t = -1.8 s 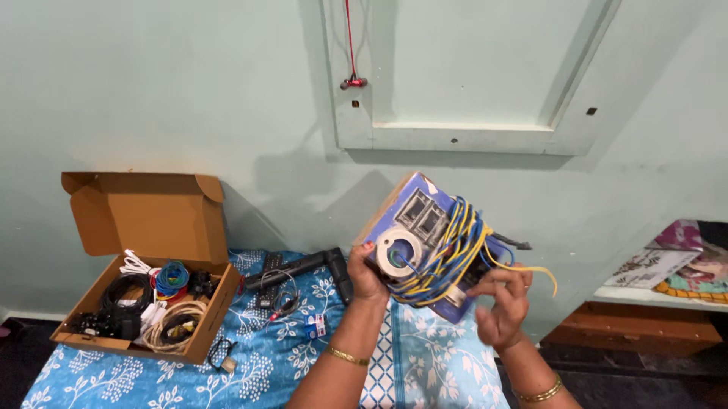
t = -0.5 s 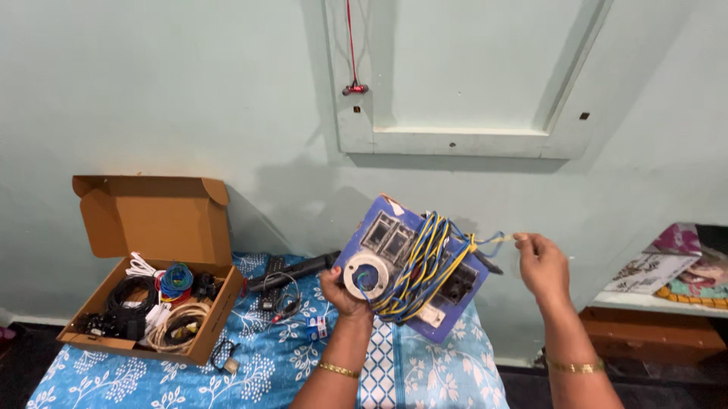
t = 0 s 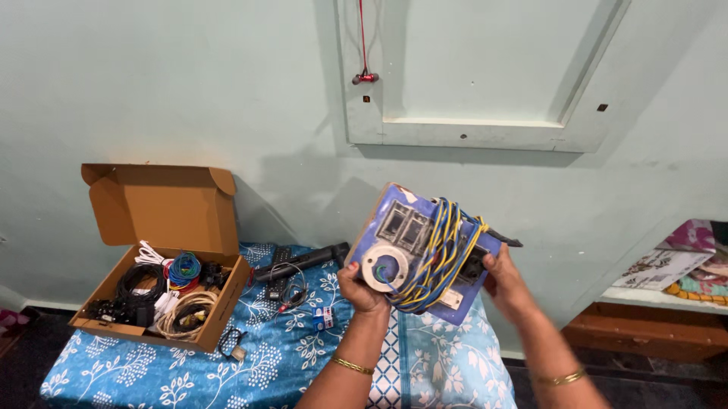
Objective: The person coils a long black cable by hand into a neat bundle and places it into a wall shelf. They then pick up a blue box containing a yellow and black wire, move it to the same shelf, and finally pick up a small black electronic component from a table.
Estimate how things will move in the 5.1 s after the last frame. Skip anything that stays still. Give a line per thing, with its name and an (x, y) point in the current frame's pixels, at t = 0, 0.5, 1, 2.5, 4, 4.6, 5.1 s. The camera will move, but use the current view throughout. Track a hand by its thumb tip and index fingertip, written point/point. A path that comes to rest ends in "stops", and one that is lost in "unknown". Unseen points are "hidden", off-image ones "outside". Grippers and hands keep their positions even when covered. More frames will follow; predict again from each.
blue switchboard box wrapped in yellow and blue wire: (422, 254) (447, 255) (402, 271) (11, 250) outside outside outside
left hand: (351, 263)/(370, 235) (399, 250)/(368, 228) (363, 266)/(342, 255) (37, 261)/(32, 250) outside outside outside
right hand: (488, 258)/(479, 231) (486, 269)/(487, 246) (443, 258)/(454, 254) (130, 231)/(148, 224) outside outside (13, 169)/(28, 176)

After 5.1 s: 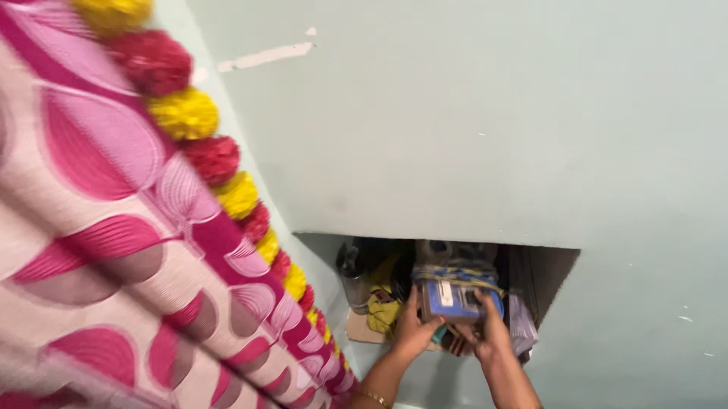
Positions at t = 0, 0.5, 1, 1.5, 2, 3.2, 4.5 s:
blue switchboard box wrapped in yellow and blue wire: (456, 284) (480, 261) (474, 263) (474, 263) (474, 263) (474, 263) hidden
left hand: (443, 319)/(415, 286) (438, 340)/(441, 317) (457, 364)/(435, 342) (445, 349)/(447, 332) (446, 369)/(450, 339) (478, 393)/(458, 343) outside
right hand: (481, 295)/(473, 297) (496, 287)/(494, 283) (479, 355)/(486, 329) (485, 339)/(489, 331) (476, 360)/(483, 335) (527, 407)/(532, 355) outside

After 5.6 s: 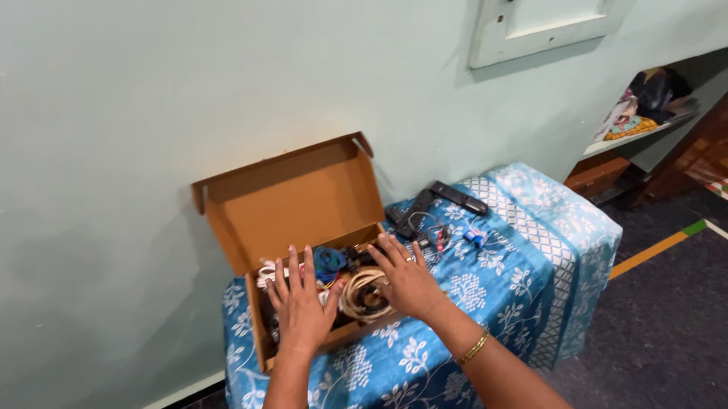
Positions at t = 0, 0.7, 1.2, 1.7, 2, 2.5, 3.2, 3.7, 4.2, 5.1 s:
small black component with thin grey cable: (428, 232) (428, 232) (428, 232) (409, 221) (463, 165) (475, 147) (482, 155) (470, 166) (470, 163) (448, 178)
left hand: (341, 282)/(305, 248) (395, 240)/(366, 210) (430, 235)/(398, 211) (427, 221)/(421, 226) (466, 157)/(462, 161) (455, 131)/(457, 132) (447, 166)/(451, 163) (460, 181)/(461, 177) (432, 185)/(429, 185) (444, 185)/(448, 179)
right hand: (380, 286)/(372, 244) (443, 220)/(430, 203) (428, 220)/(426, 219) (451, 214)/(446, 210) (474, 169)/(465, 160) (516, 132)/(510, 138) (515, 141)/(499, 145) (488, 152)/(474, 152) (485, 150)/(480, 147) (470, 166)/(461, 163)

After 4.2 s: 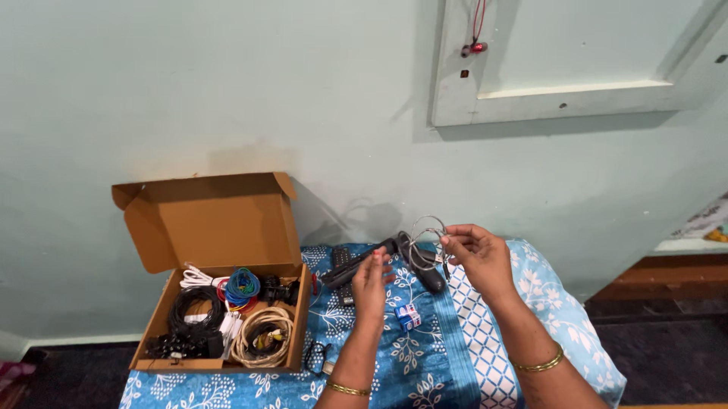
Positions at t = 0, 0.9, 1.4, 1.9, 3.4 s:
small black component with thin grey cable: (425, 247) (391, 255) (416, 266) (517, 279) outside
left hand: (378, 254)/(387, 250) (375, 264)/(386, 258) (400, 270)/(408, 263) (499, 277)/(506, 270) outside
right hand: (444, 239)/(446, 231) (419, 251)/(415, 243) (432, 276)/(434, 261) (530, 307)/(535, 292) outside

